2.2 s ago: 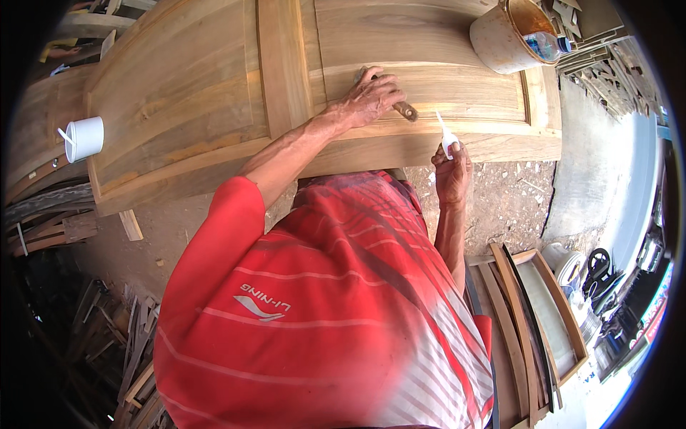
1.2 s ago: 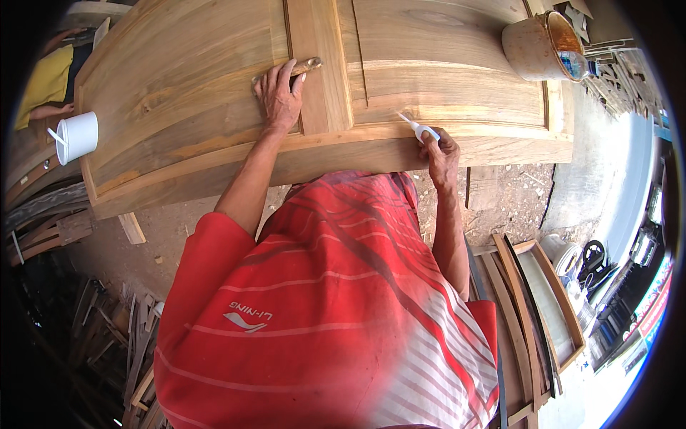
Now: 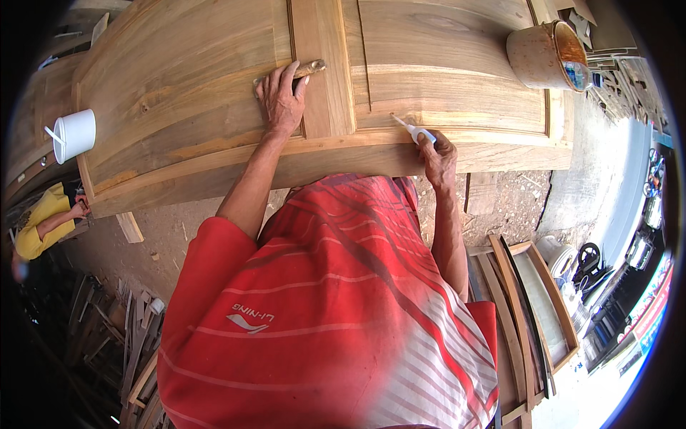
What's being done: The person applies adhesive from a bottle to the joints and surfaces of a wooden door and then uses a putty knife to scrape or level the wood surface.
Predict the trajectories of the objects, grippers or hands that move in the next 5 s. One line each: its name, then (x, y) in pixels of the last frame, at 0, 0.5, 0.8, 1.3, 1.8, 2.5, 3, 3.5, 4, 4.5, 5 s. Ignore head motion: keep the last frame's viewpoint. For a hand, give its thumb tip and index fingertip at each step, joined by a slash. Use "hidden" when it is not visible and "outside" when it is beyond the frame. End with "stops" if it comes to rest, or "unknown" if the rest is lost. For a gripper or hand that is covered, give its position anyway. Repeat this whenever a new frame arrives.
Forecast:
small white glue bottle with nozzle: (418, 133) (418, 134) (418, 133) (414, 121) (404, 105) (402, 104) (400, 105) (401, 106) (440, 105) (493, 88) (487, 87)
putty knife with wooden handle: (290, 74) (290, 74) (290, 75) (290, 75) (290, 74) (289, 74) (289, 75) (290, 74) (296, 69) (312, 69) (312, 69)
right hand: (419, 134)/(415, 133) (419, 135)/(416, 134) (419, 134)/(416, 135) (418, 122)/(411, 123) (405, 107)/(402, 108) (403, 104)/(400, 107) (402, 105)/(399, 108) (404, 104)/(399, 106) (446, 105)/(436, 105) (498, 89)/(489, 89) (494, 85)/(484, 87)

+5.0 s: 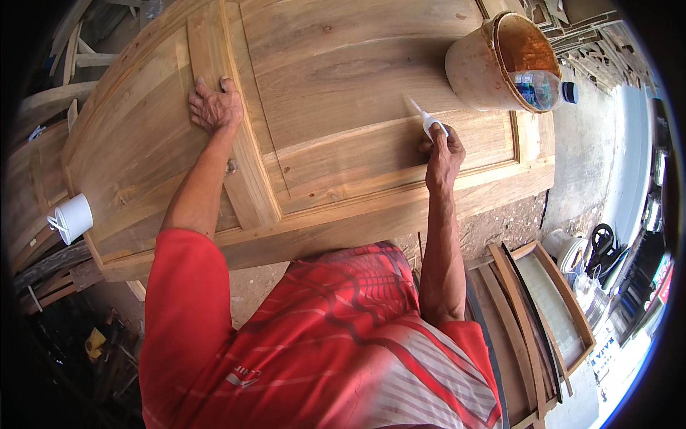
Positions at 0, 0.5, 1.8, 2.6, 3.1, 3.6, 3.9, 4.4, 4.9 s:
small white glue bottle with nozzle: (430, 124) (430, 122) (413, 119) (413, 120) (412, 120) (408, 123) (407, 123) (406, 123) (402, 119)
right hand: (436, 123)/(429, 123) (436, 121)/(428, 122) (418, 118)/(413, 120) (418, 117)/(411, 120) (419, 117)/(411, 121) (413, 121)/(407, 125) unknown

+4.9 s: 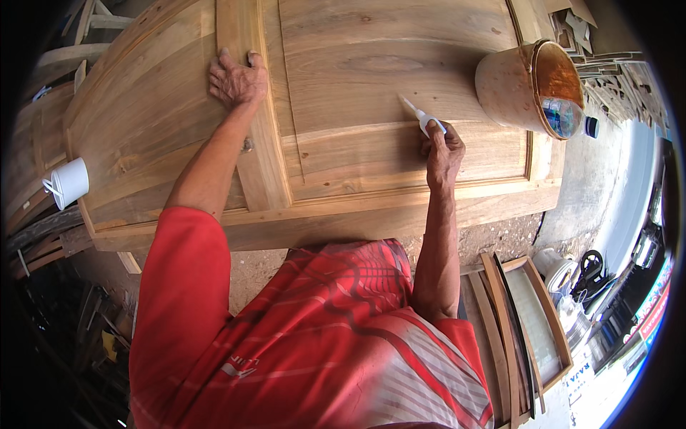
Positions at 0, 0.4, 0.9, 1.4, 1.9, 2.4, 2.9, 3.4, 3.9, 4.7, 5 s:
small white glue bottle with nozzle: (427, 121) (426, 122) (427, 122) (427, 122) (421, 125) (418, 124) (418, 125) (420, 124) (422, 124) (430, 120) (395, 137)

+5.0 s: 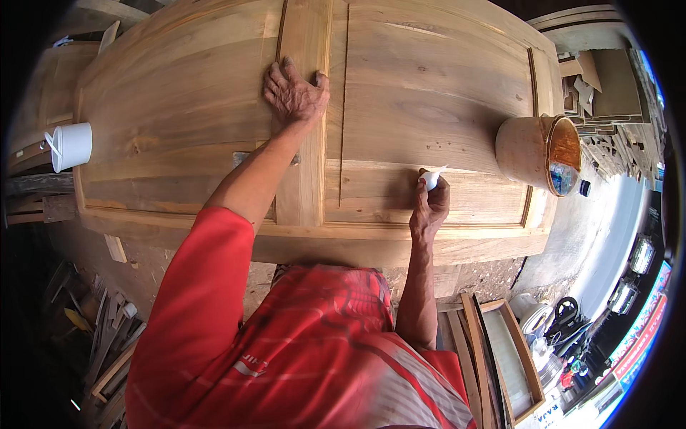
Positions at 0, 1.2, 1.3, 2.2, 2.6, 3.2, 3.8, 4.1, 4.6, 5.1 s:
small white glue bottle with nozzle: (431, 179) (397, 172) stops
left hand: (320, 74)/(284, 58) (230, 52)/(206, 52) (231, 52)/(207, 51) (239, 51)/(211, 52) stops
right hand: (421, 182)/(428, 174) (571, 140)/(569, 142) (569, 138)/(567, 141) (570, 141)/(568, 139) (484, 81)/(480, 79) (379, 65)/(377, 64) (373, 85)/(368, 62) stops

